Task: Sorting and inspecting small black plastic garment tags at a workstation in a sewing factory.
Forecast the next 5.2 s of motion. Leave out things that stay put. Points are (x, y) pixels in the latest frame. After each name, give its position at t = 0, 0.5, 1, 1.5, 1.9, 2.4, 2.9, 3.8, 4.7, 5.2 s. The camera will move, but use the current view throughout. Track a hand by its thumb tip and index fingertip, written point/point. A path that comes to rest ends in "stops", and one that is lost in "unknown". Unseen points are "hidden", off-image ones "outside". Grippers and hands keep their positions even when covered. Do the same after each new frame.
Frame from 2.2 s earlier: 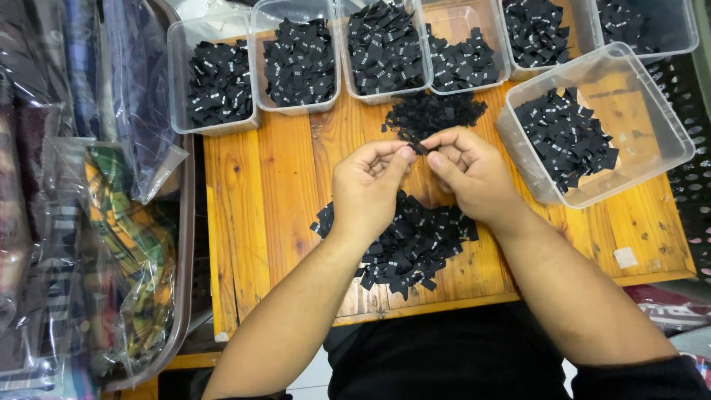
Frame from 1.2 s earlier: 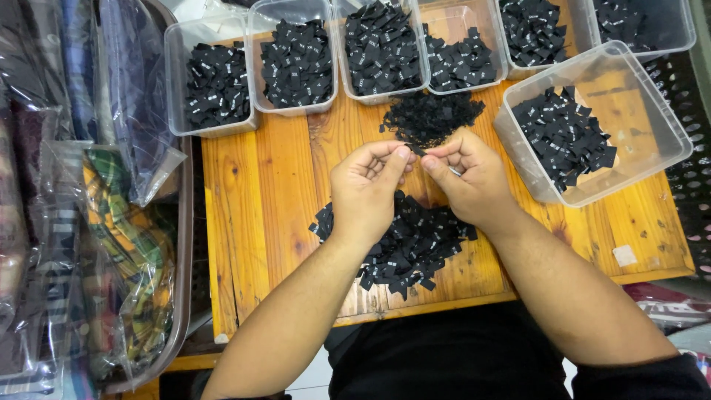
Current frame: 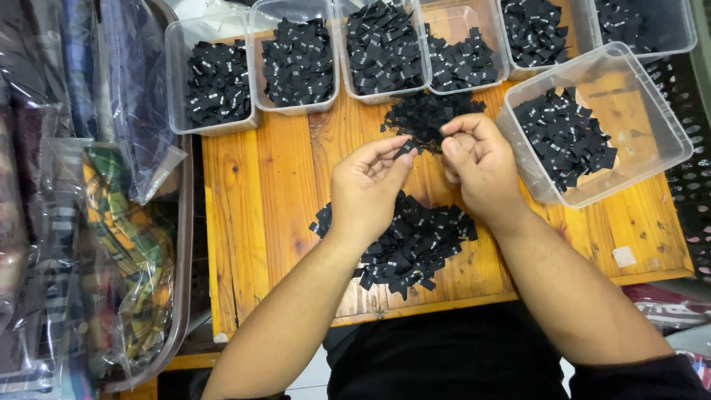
black metal thread snips: (443, 136) (452, 155) (447, 151) (453, 146) (455, 146) (454, 148) stops
small black garment tag: (407, 147) (415, 165) (414, 155) (415, 153) (416, 154) (416, 149) (419, 152) stops
left hand: (408, 155)/(407, 135) (416, 173)/(418, 143) (407, 156)/(404, 132) (403, 154)/(399, 133) (404, 152)/(400, 133) (410, 159)/(406, 145) (416, 161)/(414, 154) (415, 164)/(414, 156) stops
right hand: (447, 140)/(442, 128) (431, 159)/(429, 153) (427, 159)/(423, 154) (429, 154)/(428, 151) (429, 157)/(430, 149) (429, 155)/(428, 148) (424, 156)/(423, 148) (425, 159)/(423, 154) (428, 159)/(430, 151) (425, 162)/(424, 155)

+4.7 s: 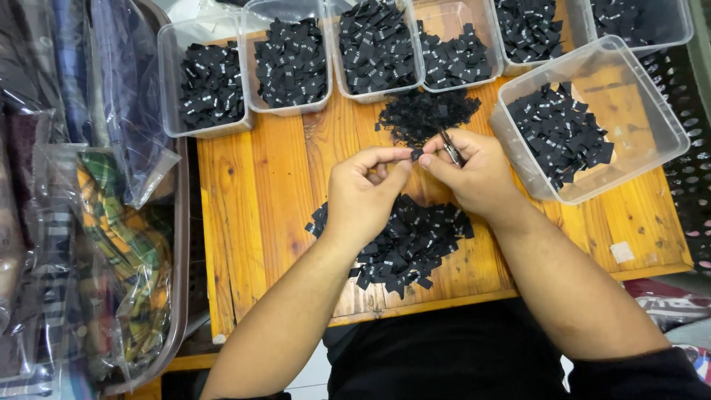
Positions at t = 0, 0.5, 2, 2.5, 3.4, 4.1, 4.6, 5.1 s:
black metal thread snips: (450, 147) (445, 148) (450, 143) (447, 148) (426, 173) (441, 150) (464, 111) (465, 111)
small black garment tag: hidden hidden hidden hidden (390, 186) (407, 156) (431, 139) (426, 131)
left hand: (411, 164)/(411, 153) (408, 165)/(406, 154) (333, 151)/(327, 137) (335, 192)/(346, 173) (388, 202)/(396, 178) (400, 163)/(409, 162) (421, 149)/(434, 129) (423, 142)/(422, 118)
right hand: (423, 156)/(424, 148) (419, 159)/(418, 152) (432, 145)/(430, 119) (429, 149)/(425, 128) (403, 188)/(401, 181) (417, 162)/(413, 156) (438, 129)/(430, 126) (435, 121)/(429, 119)

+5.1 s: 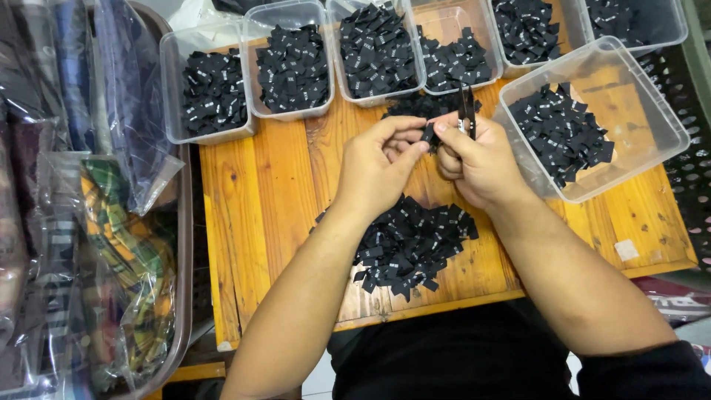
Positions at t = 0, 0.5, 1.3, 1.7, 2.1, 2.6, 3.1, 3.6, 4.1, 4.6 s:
black metal thread snips: (467, 113) (465, 117) (441, 132) (427, 147) (427, 144) (426, 150) (429, 141) (452, 138) (456, 134) (456, 141)
small black garment tag: (429, 134) (428, 137) (415, 135) (415, 138) (417, 137) (414, 144) (415, 139) (420, 146) stops
left hand: (426, 145)/(425, 122) (423, 146)/(423, 125) (409, 137)/(410, 128) (407, 135)/(410, 131) (410, 136)/(414, 136) (405, 139)/(411, 139) (404, 143)/(409, 136) (413, 155)/(415, 132) (403, 148)/(402, 121) (414, 157)/(414, 133)
right hand: (438, 124)/(431, 123) (434, 127)/(432, 129) (448, 132)/(433, 124) (435, 149)/(425, 143) (435, 148)/(427, 142) (427, 143)/(423, 149) (435, 135)/(429, 142) (429, 149)/(428, 146) (433, 144)/(431, 139) (428, 150)/(430, 144)

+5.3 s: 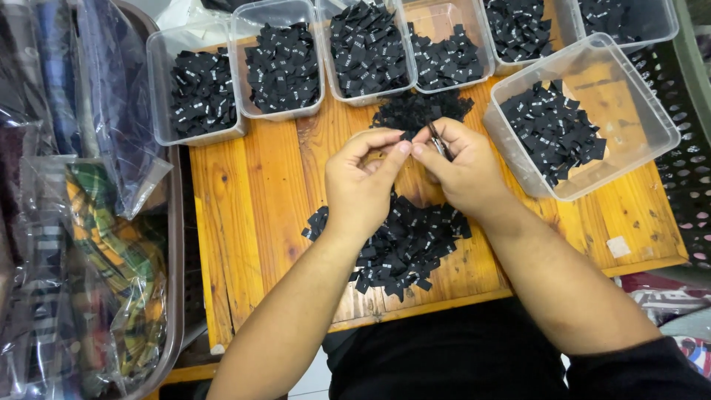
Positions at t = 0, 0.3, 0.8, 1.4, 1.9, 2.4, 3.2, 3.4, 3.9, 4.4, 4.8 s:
black metal thread snips: (439, 142) (441, 145) (438, 137) (435, 148) (417, 148) (427, 155) (443, 140) (446, 141) (602, 92) (490, 160) (462, 179)
small black garment tag: (407, 137) (402, 140) (408, 143) (399, 146) (397, 140) (401, 142) (401, 141) (410, 146) (573, 97) hidden hidden
left hand: (406, 146)/(401, 132) (396, 143)/(393, 134) (410, 150)/(408, 127) (392, 144)/(396, 137) (390, 142)/(394, 131) (395, 143)/(398, 138) (397, 150)/(400, 133) (405, 158)/(408, 134) (356, 178)/(363, 178) (361, 183)/(367, 180) (410, 178)/(406, 162)
right hand: (416, 146)/(415, 141) (418, 148)/(417, 137) (415, 147)/(412, 144) (423, 142)/(416, 138) (421, 145)/(405, 146) (416, 148)/(406, 148) (435, 143)/(418, 136) (419, 148)/(418, 138) (588, 96)/(595, 97) (470, 154)/(467, 135) (436, 181)/(432, 161)

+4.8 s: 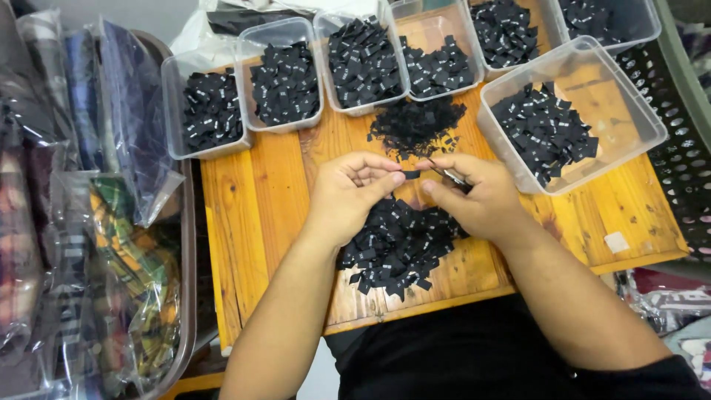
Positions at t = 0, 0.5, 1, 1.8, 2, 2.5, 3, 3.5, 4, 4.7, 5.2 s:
black metal thread snips: (450, 177) (458, 155) (450, 158) (424, 164) (424, 164) (424, 168) (423, 167) (422, 164) (421, 163) (419, 162) (416, 160)
small black garment tag: (410, 174) (399, 130) (417, 160) (404, 152) stops
left hand: (400, 178)/(396, 163) (395, 133)/(403, 124) (409, 164)/(414, 150) (397, 157)/(398, 148) (401, 160)/(402, 149) (404, 161)/(406, 152) stops
right hand: (425, 179)/(421, 160) (435, 157)/(433, 152) (424, 166)/(423, 155) (426, 171)/(424, 153) (430, 168)/(427, 154) (426, 173)/(424, 156) (428, 173)/(426, 160) (427, 170)/(424, 159) stops

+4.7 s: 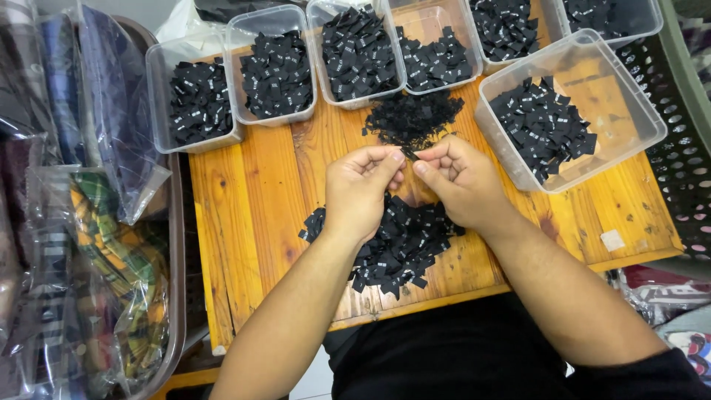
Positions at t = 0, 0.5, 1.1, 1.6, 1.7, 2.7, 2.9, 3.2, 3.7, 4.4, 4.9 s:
black metal thread snips: (416, 158) (412, 155) (435, 143) (442, 155) (448, 154) (439, 164) (446, 162) (450, 153) (453, 152) (427, 155) (429, 170)
left hand: (399, 154)/(400, 151) (399, 153)/(400, 150) (399, 154)/(402, 141) (404, 164)/(395, 128) (409, 167)/(398, 127) (407, 168)/(395, 124) (404, 168)/(395, 124) (416, 174)/(413, 145) (417, 171)/(410, 148) (399, 161)/(398, 149) (403, 165)/(405, 157)
right hand: (421, 165)/(418, 155) (419, 164)/(416, 152) (439, 142)/(434, 134) (420, 160)/(422, 139) (420, 159)/(421, 141) (413, 177)/(411, 165) (418, 171)/(416, 160) (421, 161)/(422, 155) (423, 161)/(424, 154) (431, 161)/(425, 144) (425, 170)/(417, 158)

